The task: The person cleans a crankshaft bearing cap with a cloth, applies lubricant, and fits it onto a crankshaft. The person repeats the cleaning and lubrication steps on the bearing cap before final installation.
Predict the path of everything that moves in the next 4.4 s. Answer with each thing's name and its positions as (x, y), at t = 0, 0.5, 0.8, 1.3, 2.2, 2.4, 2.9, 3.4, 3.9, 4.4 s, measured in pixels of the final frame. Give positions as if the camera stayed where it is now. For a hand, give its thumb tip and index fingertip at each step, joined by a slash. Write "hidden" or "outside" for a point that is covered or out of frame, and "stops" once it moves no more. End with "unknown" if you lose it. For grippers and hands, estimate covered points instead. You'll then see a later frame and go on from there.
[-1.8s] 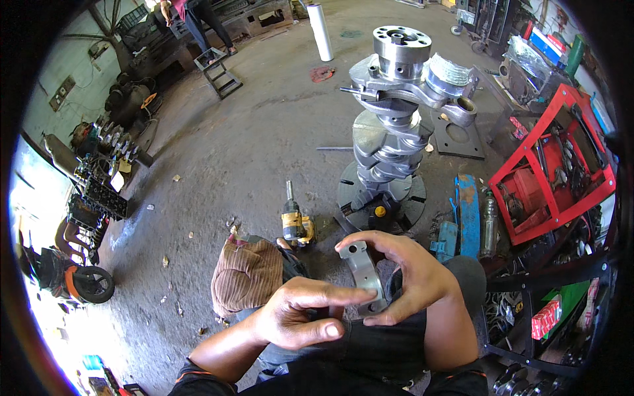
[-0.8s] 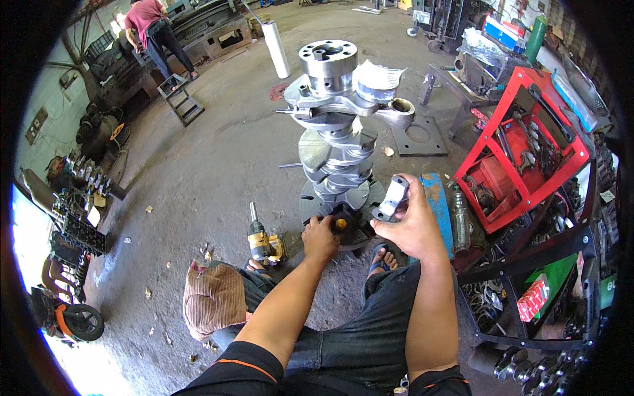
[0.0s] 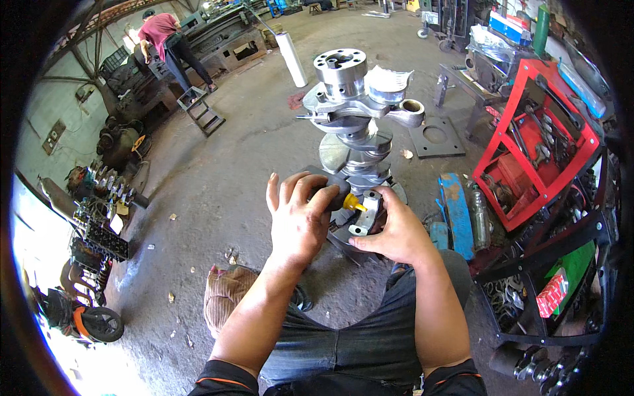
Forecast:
curved metal bearing cap: (367, 214) (360, 217) (360, 217) (359, 217) (380, 205) (383, 204) (379, 200) (356, 205) (330, 188) (282, 144)
black oil bottle with yellow nozzle: (329, 190) (326, 191) (325, 191) (323, 191) (341, 212) (349, 225) (356, 220) stops
right hand: (355, 239)/(371, 190) (349, 244)/(365, 193) (348, 245)/(365, 194) (347, 244)/(364, 194) (361, 231)/(385, 186) (365, 228)/(390, 184) (361, 227)/(387, 178) (330, 240)/(362, 178) (326, 262)/(367, 175) (334, 271)/(343, 244)

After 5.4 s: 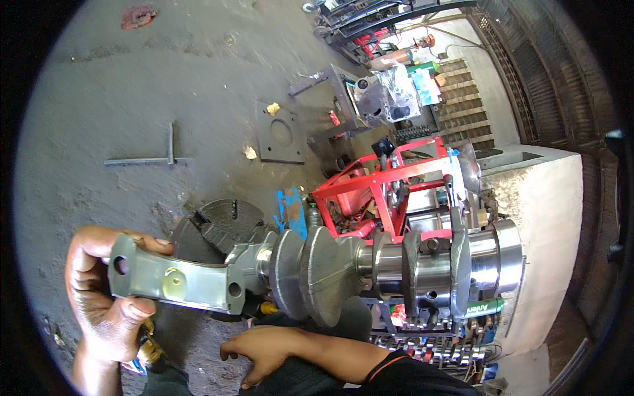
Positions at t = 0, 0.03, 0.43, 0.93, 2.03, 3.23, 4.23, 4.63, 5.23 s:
curved metal bearing cap: (178, 281) (178, 282) (286, 310) (340, 295) (318, 246) (330, 233) (392, 243) (360, 240) (379, 265)
left hand: (150, 310)/(121, 236) (148, 312)/(120, 236) (248, 341)/(221, 261) (358, 273)/(331, 233) (352, 186)/(315, 227) (375, 183)/(339, 181) (443, 236)/(382, 172) (390, 220)/(363, 178) (464, 297)/(374, 154)
right hand: (251, 387)/(227, 356) (250, 387)/(226, 355) (252, 384)/(221, 351) (266, 382)/(234, 349) (459, 235)/(446, 211) (438, 225)/(416, 194) (443, 223)/(422, 190) (444, 226)/(430, 192) (444, 227)/(430, 204)

